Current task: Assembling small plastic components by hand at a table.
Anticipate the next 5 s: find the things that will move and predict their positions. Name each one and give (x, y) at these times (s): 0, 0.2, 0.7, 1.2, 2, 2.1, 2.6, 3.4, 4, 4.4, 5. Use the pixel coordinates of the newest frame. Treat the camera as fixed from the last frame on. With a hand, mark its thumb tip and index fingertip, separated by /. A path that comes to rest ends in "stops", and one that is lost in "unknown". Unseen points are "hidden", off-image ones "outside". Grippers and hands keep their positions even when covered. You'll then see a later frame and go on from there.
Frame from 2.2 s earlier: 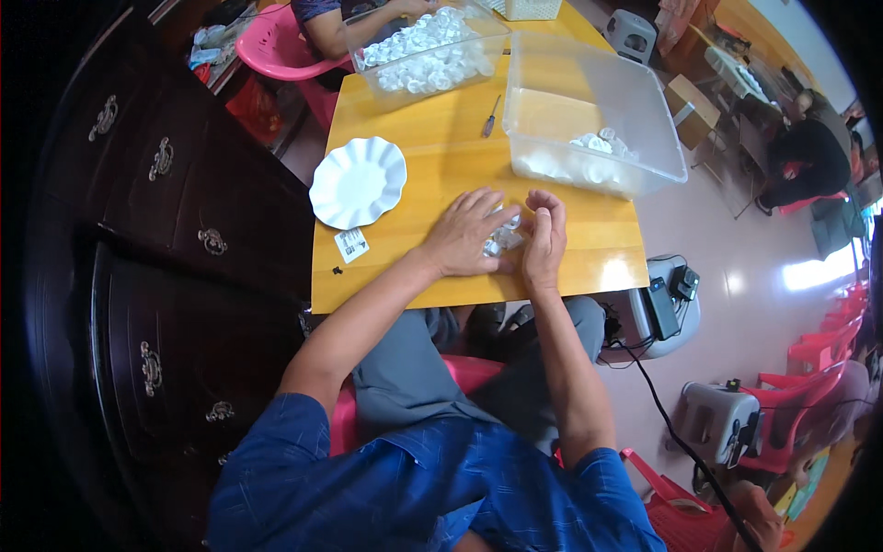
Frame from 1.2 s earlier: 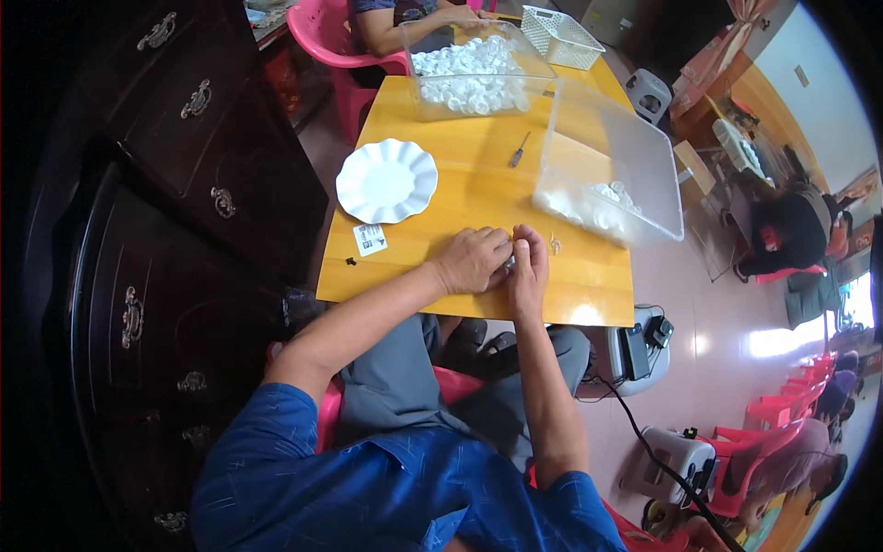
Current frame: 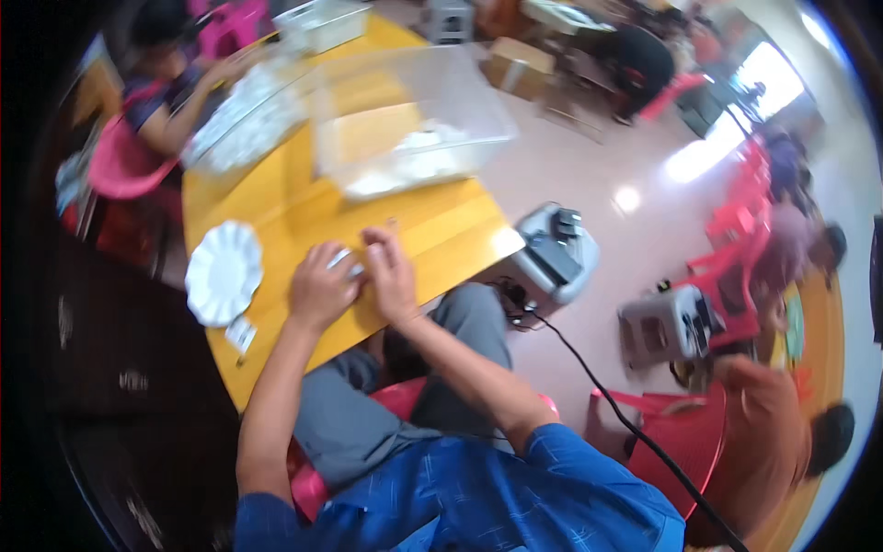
handful of white plastic parts: (344, 264) (340, 263) (349, 262) (316, 256) (309, 262) (308, 263) (320, 303) (295, 315) (274, 325) (224, 174) hidden
left hand: (363, 277)/(357, 261) (363, 278)/(351, 266) (365, 279)/(355, 267) (335, 274)/(318, 257) (324, 272)/(311, 261) (321, 270)/(308, 262) (327, 304)/(317, 293) (373, 382)/(363, 371) (280, 332)/(249, 297) (219, 348)/(204, 332) (236, 422)/(231, 421)
right hand: (375, 244)/(370, 231) (372, 236)/(370, 218) (386, 252)/(381, 244) (388, 238)/(385, 217) (358, 300)/(356, 257) (362, 285)/(358, 248) (357, 350)/(332, 365) (361, 346)/(339, 351) (282, 294)/(255, 302) (237, 144)/(207, 150) (216, 128)/(203, 134)

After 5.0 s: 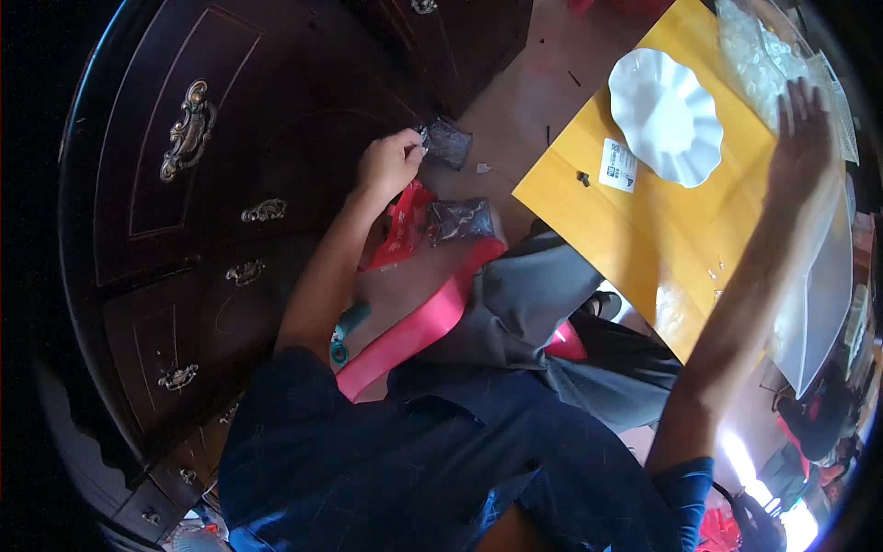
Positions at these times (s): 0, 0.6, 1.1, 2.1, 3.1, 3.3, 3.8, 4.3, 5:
translucent grey bag of small components: (447, 142) (445, 144) (433, 118) (679, 234) (603, 64) (593, 43) (592, 62) (611, 171) (631, 209)
left hand: (424, 149)/(419, 140) (426, 157)/(409, 153) (417, 116)/(411, 111) (518, 315)/(540, 202) (519, 111)/(524, 82) (517, 89)/(520, 62) (522, 107)/(525, 83) (551, 193)/(557, 154) (579, 191)/(581, 161)
right hand: (826, 121)/(809, 86) (632, 282)/(623, 267) (597, 254)/(592, 236) (618, 290)/(640, 244) (608, 266)/(607, 249) (604, 256)/(598, 244) (664, 282)/(653, 264) (784, 395)/(801, 335) (781, 362)/(800, 320)

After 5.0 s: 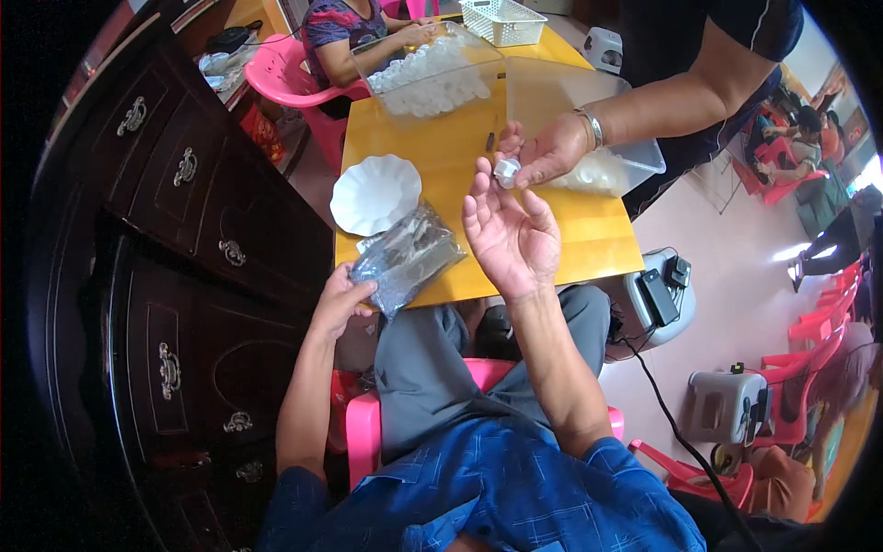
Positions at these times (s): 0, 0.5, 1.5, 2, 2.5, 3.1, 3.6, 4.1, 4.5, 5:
translucent grey bag of small components: (406, 258) (414, 254) (429, 251) stops
round white plastic cap with leads: (506, 171) (498, 192) (466, 195) (469, 196) (477, 207) (449, 187) (430, 170) (429, 121) (452, 100) (461, 103)
left hand: (371, 281)/(366, 266) (370, 250)/(356, 229) (452, 180)/(456, 186) (451, 183)/(457, 188) (456, 195)/(462, 194) (442, 176)/(446, 175) (416, 162)/(420, 163) (417, 117)/(418, 122) (439, 93)/(443, 87) (446, 104)/(460, 89)
right hand: (530, 190)/(501, 161) (512, 196)/(494, 174) (482, 201)/(464, 187) (467, 211)/(472, 183) (474, 216)/(470, 191) (453, 192)/(439, 177) (428, 176)/(419, 160) (426, 126)/(414, 117) (464, 96)/(438, 98) (480, 99)/(445, 99)

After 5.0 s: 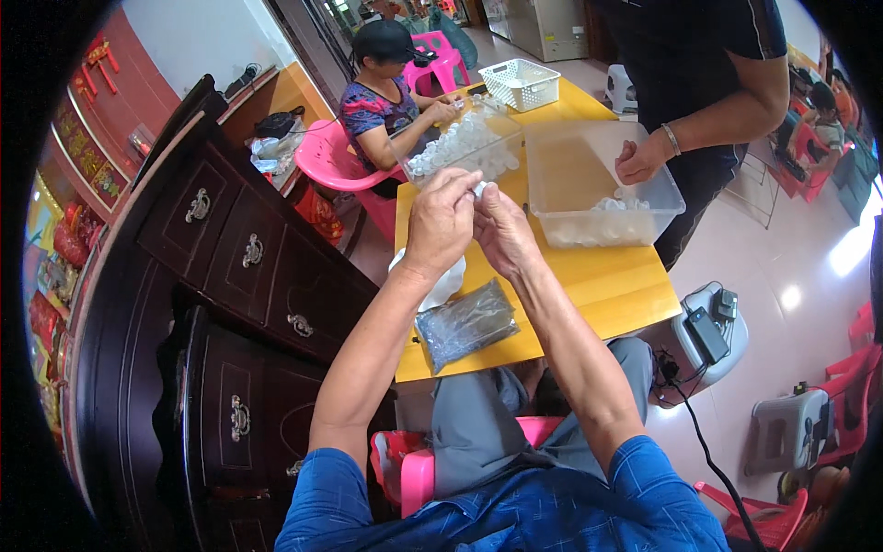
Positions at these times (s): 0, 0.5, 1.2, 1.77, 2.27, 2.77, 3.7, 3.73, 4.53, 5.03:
round white plastic cap with leads: (481, 189) (480, 217) (482, 223) (485, 226) (486, 225) (493, 222) (467, 224) (470, 221) (493, 252) (480, 243)
left hand: (468, 193)/(478, 178) (465, 212)/(472, 211) (467, 213)/(480, 213) (467, 216)/(475, 215) (470, 217)/(477, 216) (482, 217)/(488, 217) (462, 218)/(467, 219) (461, 216)/(465, 217) (485, 237)/(492, 230) (455, 225)/(466, 192)
right hand: (497, 183)/(470, 186) (469, 224)/(471, 214) (476, 234)/(482, 218) (478, 238)/(483, 216) (478, 239)/(481, 219) (490, 231)/(486, 217) (507, 265)/(498, 258) (509, 270)/(500, 263) (500, 254)/(494, 241) (489, 244)/(479, 238)

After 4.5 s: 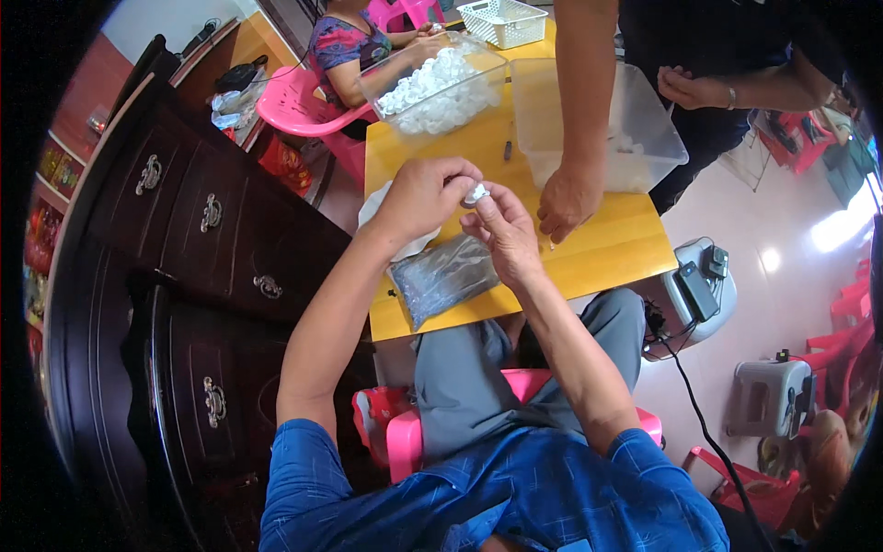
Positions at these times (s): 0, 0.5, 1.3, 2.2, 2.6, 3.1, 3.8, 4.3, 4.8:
translucent grey bag of small components: (444, 277) (444, 277) (444, 277) (444, 277) (444, 277) (444, 277) (446, 274) (443, 275) (408, 264)
round white plastic cap with leads: (475, 195) (460, 184) (452, 238) (397, 252) (392, 145) hidden hidden hidden hidden
left hand: (465, 177)/(474, 170) (431, 164)/(443, 127) (449, 251)/(454, 228) (409, 259)/(404, 235) (401, 150)/(390, 136) (408, 121)/(400, 115) (417, 282)/(403, 288) (415, 287)/(411, 289) (380, 296)/(384, 269)
right hand: (482, 197)/(475, 182) (470, 185)/(458, 178) (461, 241)/(451, 235) (493, 300)/(492, 290) (495, 303)/(493, 295) (494, 305)/(492, 296) (494, 265)/(511, 264) (503, 260)/(511, 261) (451, 230)/(460, 230)

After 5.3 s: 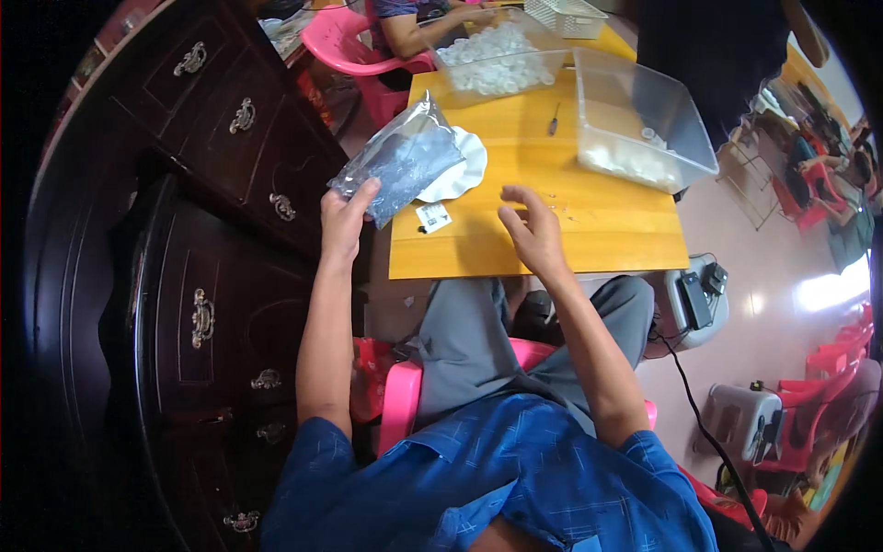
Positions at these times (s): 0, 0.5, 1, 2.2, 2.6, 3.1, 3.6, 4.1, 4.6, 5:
translucent grey bag of small components: (400, 159) (399, 155) (404, 151) (416, 139) (423, 134) (419, 126) (397, 129) (386, 151) (387, 145) (392, 147)
left hand: (374, 181)/(374, 175) (384, 161)/(376, 157) (385, 149)/(376, 146) (398, 121)/(391, 116) (407, 117)/(401, 110) (403, 110)/(395, 104) (375, 116)/(366, 115) (359, 152)/(360, 152) (360, 146)/(362, 145) (366, 143)/(364, 142)
right hand: (502, 209)/(506, 191) (507, 232)/(506, 227) (504, 233)/(505, 228) (503, 231)/(504, 226) (503, 231)/(503, 227) (503, 231)/(502, 227) (506, 230)/(505, 228) (509, 225)/(506, 226) (483, 216)/(479, 216) (483, 223)/(480, 224)

